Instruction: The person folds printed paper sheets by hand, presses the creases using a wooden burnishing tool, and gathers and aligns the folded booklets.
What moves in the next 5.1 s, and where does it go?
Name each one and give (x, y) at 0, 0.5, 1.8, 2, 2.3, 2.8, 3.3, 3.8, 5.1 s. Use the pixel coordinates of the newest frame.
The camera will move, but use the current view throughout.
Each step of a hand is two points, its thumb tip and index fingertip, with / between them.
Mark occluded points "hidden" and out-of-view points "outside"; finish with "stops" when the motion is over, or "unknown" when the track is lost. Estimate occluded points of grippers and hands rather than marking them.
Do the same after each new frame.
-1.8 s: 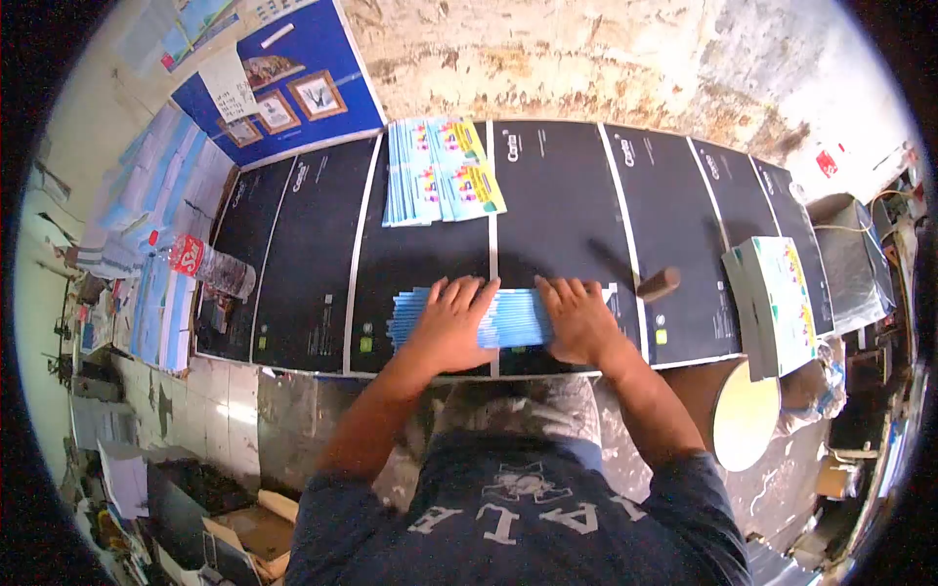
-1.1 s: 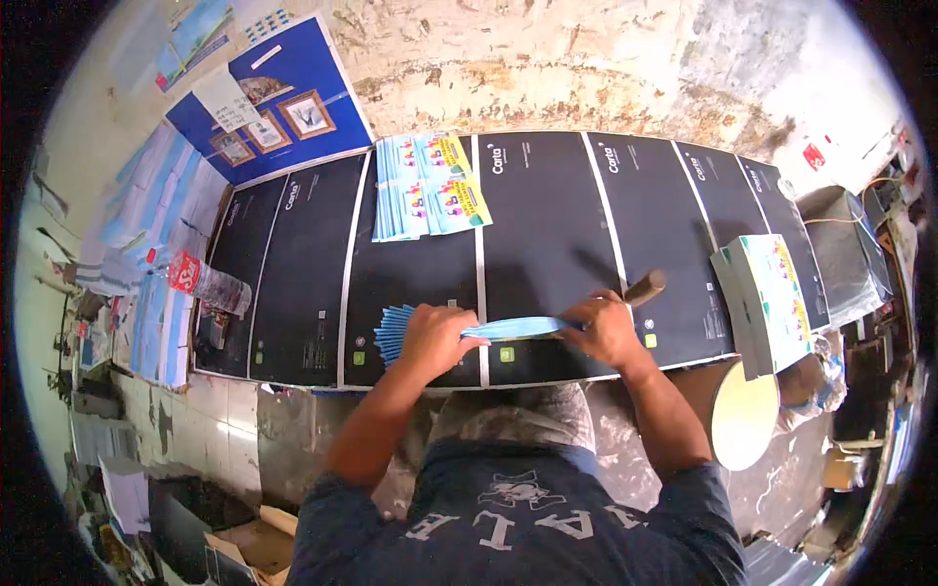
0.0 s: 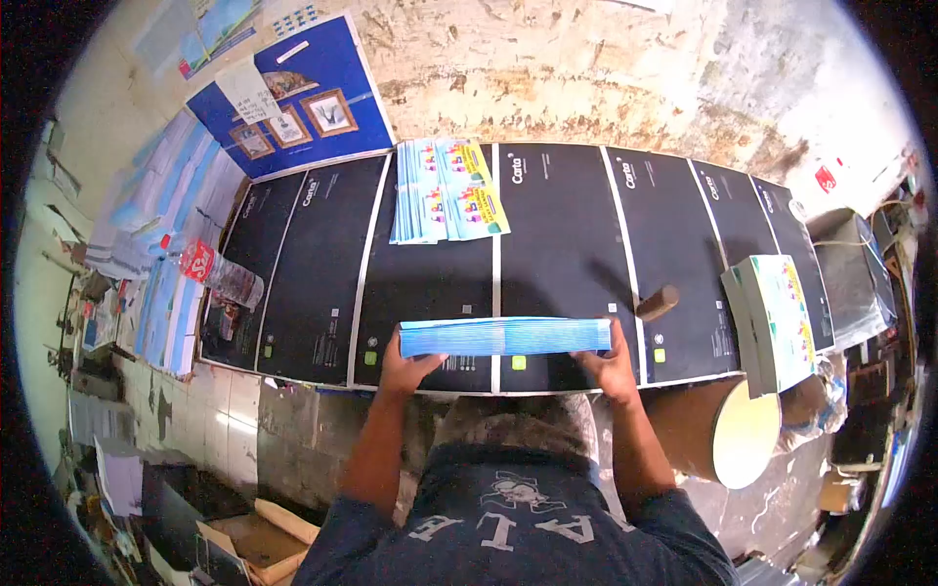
bundle of folded blue booklets: (506, 337) (511, 353) (502, 339) (505, 337) (503, 337) (498, 338) (502, 266) (486, 189) (490, 192)
left hand: (443, 352)/(426, 321) (446, 371)/(438, 351) (452, 352)/(443, 350) (450, 352)/(441, 348) (440, 351)/(432, 347) (419, 386)/(397, 311) (486, 280)/(474, 262) (510, 207)/(486, 184) (441, 346)/(433, 330)
right hand: (573, 351)/(588, 317) (600, 357)/(598, 325) (484, 351)/(490, 336) (519, 343)/(522, 325) (573, 337)/(572, 317) (588, 336)/(586, 322) (591, 300)/(622, 267) (565, 331)/(574, 313) (772, 338)/(785, 333)

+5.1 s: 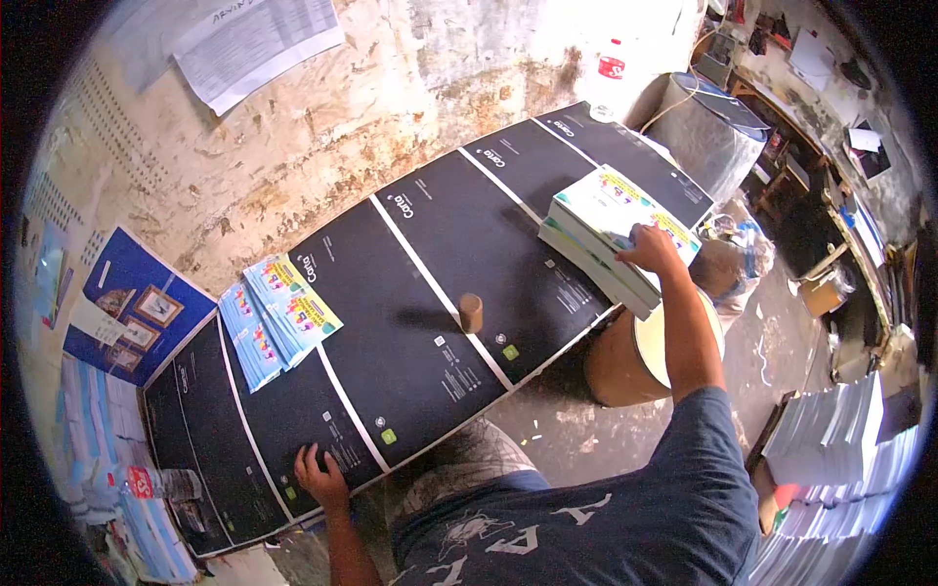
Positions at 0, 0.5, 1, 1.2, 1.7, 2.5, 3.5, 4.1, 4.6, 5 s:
batch of printed sheets with white backs: (627, 212) (633, 216) (634, 215) (643, 196) (334, 432) (356, 422) (403, 451) stops
left hand: (326, 456)/(313, 448) (325, 458)/(322, 451) (324, 458)/(322, 450) (318, 459)/(311, 446) (302, 476)/(290, 459) (314, 475)/(299, 457) (349, 486)/(344, 484) (348, 512)/(338, 491) (356, 506)/(338, 491) (364, 511)/(336, 494)
right hand: (620, 258)/(635, 242) (623, 252)/(631, 240) (632, 244)/(633, 235) (702, 206)/(697, 193) (339, 428)/(318, 413) (413, 404)/(407, 384) (475, 428)/(454, 417) (478, 426)/(457, 416) (478, 427)/(458, 414) (490, 430)/(465, 415)

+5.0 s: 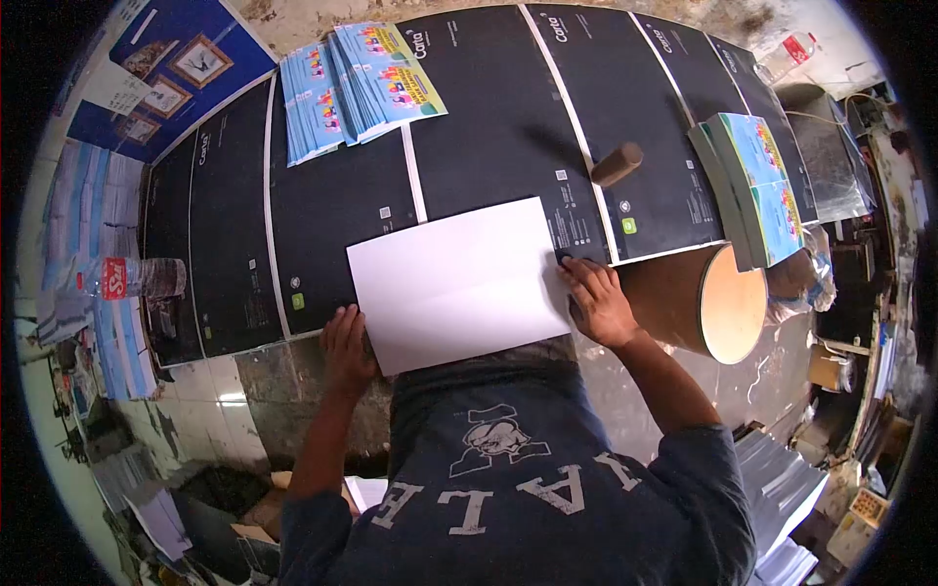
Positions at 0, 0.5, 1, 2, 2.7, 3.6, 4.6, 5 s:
batch of printed sheets with white backs: (459, 286) (459, 285) (460, 285) (439, 240) (446, 250) (463, 286) (465, 288) (463, 278)
left hand: (385, 345)/(361, 316) (398, 381)/(369, 361) (358, 313)/(369, 317) (345, 298)/(338, 277) (341, 303)/(328, 295) (373, 315)/(365, 315) (364, 337)/(367, 316) (369, 324)/(360, 311)
right hand: (578, 300)/(566, 271) (569, 343)/(577, 320) (562, 281)/(552, 274) (558, 240)/(568, 200) (568, 244)/(578, 233) (585, 268)/(599, 256) (572, 296)/(561, 273) (562, 285)/(567, 264)

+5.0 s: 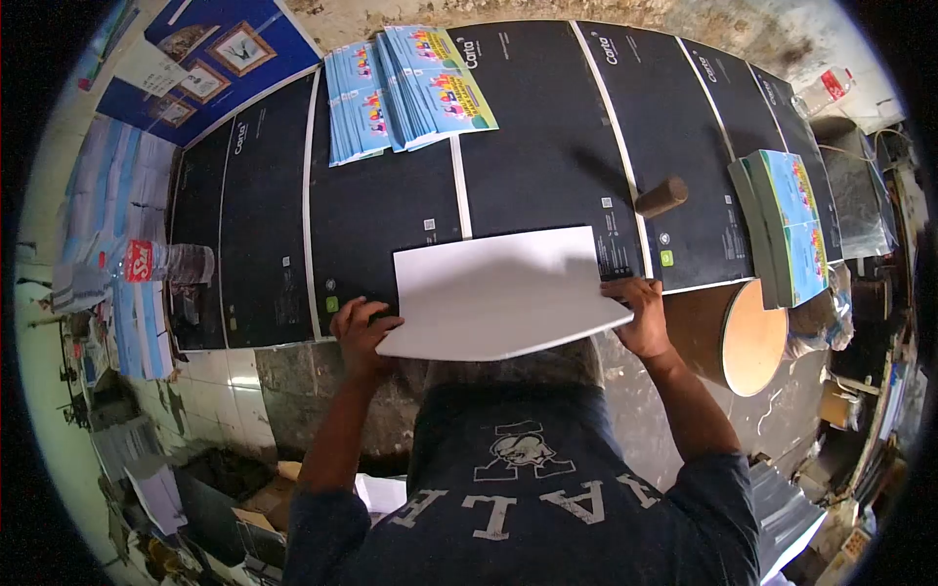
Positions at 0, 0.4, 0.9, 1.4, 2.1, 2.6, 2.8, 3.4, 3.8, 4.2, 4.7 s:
batch of printed sheets with white backs: (501, 296) (498, 272) (503, 267) (511, 257) (511, 256) (521, 258) (513, 252) (486, 260) stops
left hand: (404, 334)/(397, 321) (409, 300)/(387, 308) (416, 288)/(389, 277) (473, 274)/(514, 279) (478, 277)/(519, 276) (477, 273)/(498, 264) (467, 277)/(495, 269) (470, 256)/(460, 224) (470, 255)/(462, 227) (472, 260)/(463, 229) (475, 264)/(463, 234)
right hand: (600, 313)/(607, 292) (581, 283)/(613, 284) (578, 272)/(612, 287) (577, 263)/(611, 287) (574, 265)/(610, 287) (474, 256)/(509, 208) (473, 262)/(506, 214) (471, 265)/(480, 227) stops

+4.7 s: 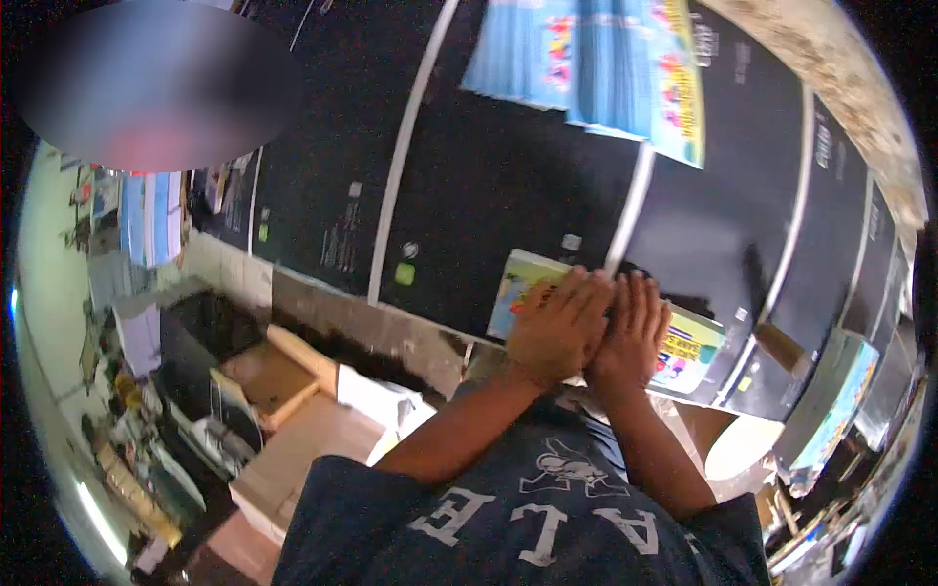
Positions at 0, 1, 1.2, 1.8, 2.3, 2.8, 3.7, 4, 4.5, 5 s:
batch of printed sheets with white backs: (608, 322) (636, 336) (628, 340) (619, 342) (613, 336) (607, 335) (619, 338) (632, 341) (641, 339) (650, 347)
wooden burnishing tool: (780, 347) (780, 347) (780, 347) (771, 355) (619, 393) (552, 397) (564, 383) (560, 393) (610, 400) (609, 392)
left hand: (600, 325)/(604, 282) (596, 334)/(625, 303) (586, 337)/(630, 311) (582, 346)/(627, 313) (582, 318)/(625, 312) (586, 333)/(630, 311) (588, 337)/(626, 312) (592, 337)/(637, 323) (620, 319)/(639, 325) (633, 335)/(656, 334)
right hand: (596, 317)/(623, 279) (642, 347)/(674, 311) (638, 345)/(674, 311) (816, 373)/(802, 356) (613, 407)/(609, 416) (512, 418)/(528, 424) (541, 401)/(555, 412) (539, 419)/(557, 421) (611, 424)/(622, 427) (613, 420)/(620, 418)

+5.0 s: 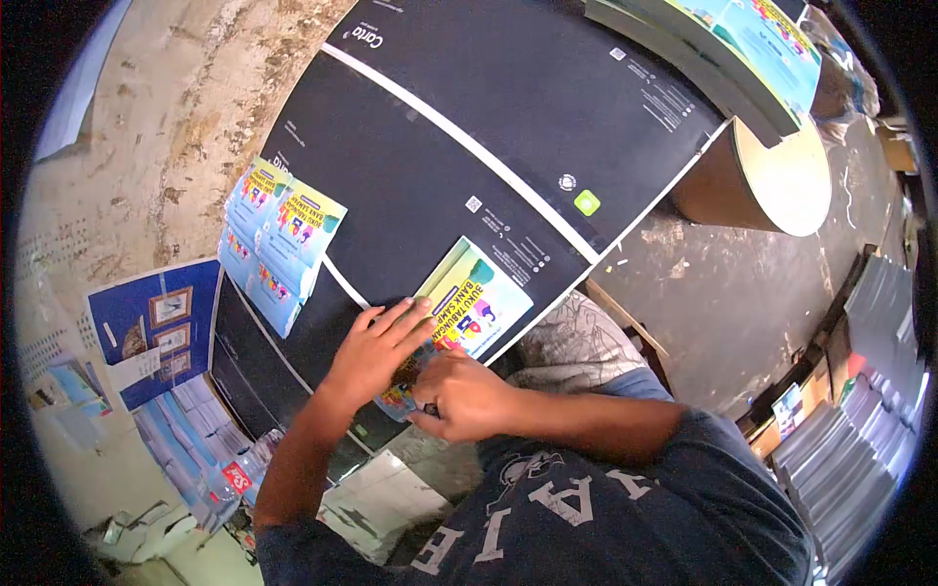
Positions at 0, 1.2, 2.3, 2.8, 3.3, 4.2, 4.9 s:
batch of printed sheets with white backs: (444, 328) (434, 336) (415, 355) (417, 354) (420, 352) (414, 355) (410, 358)
wooden burnishing tool: (434, 393) (500, 369) (450, 372) (437, 392) (435, 410) (387, 433) (387, 426)
left hand: (404, 349)/(428, 322) (411, 366)/(429, 313) (414, 367)/(405, 322) (417, 364)/(402, 316) (420, 366)/(404, 318) (412, 360)/(403, 325) (408, 363)/(396, 328)
right hand: (416, 417)/(435, 407) (471, 401)/(493, 393) (420, 390)/(430, 387) (411, 415)/(415, 411) (411, 432)/(408, 431) (374, 477)/(368, 475) (373, 464)/(369, 461)

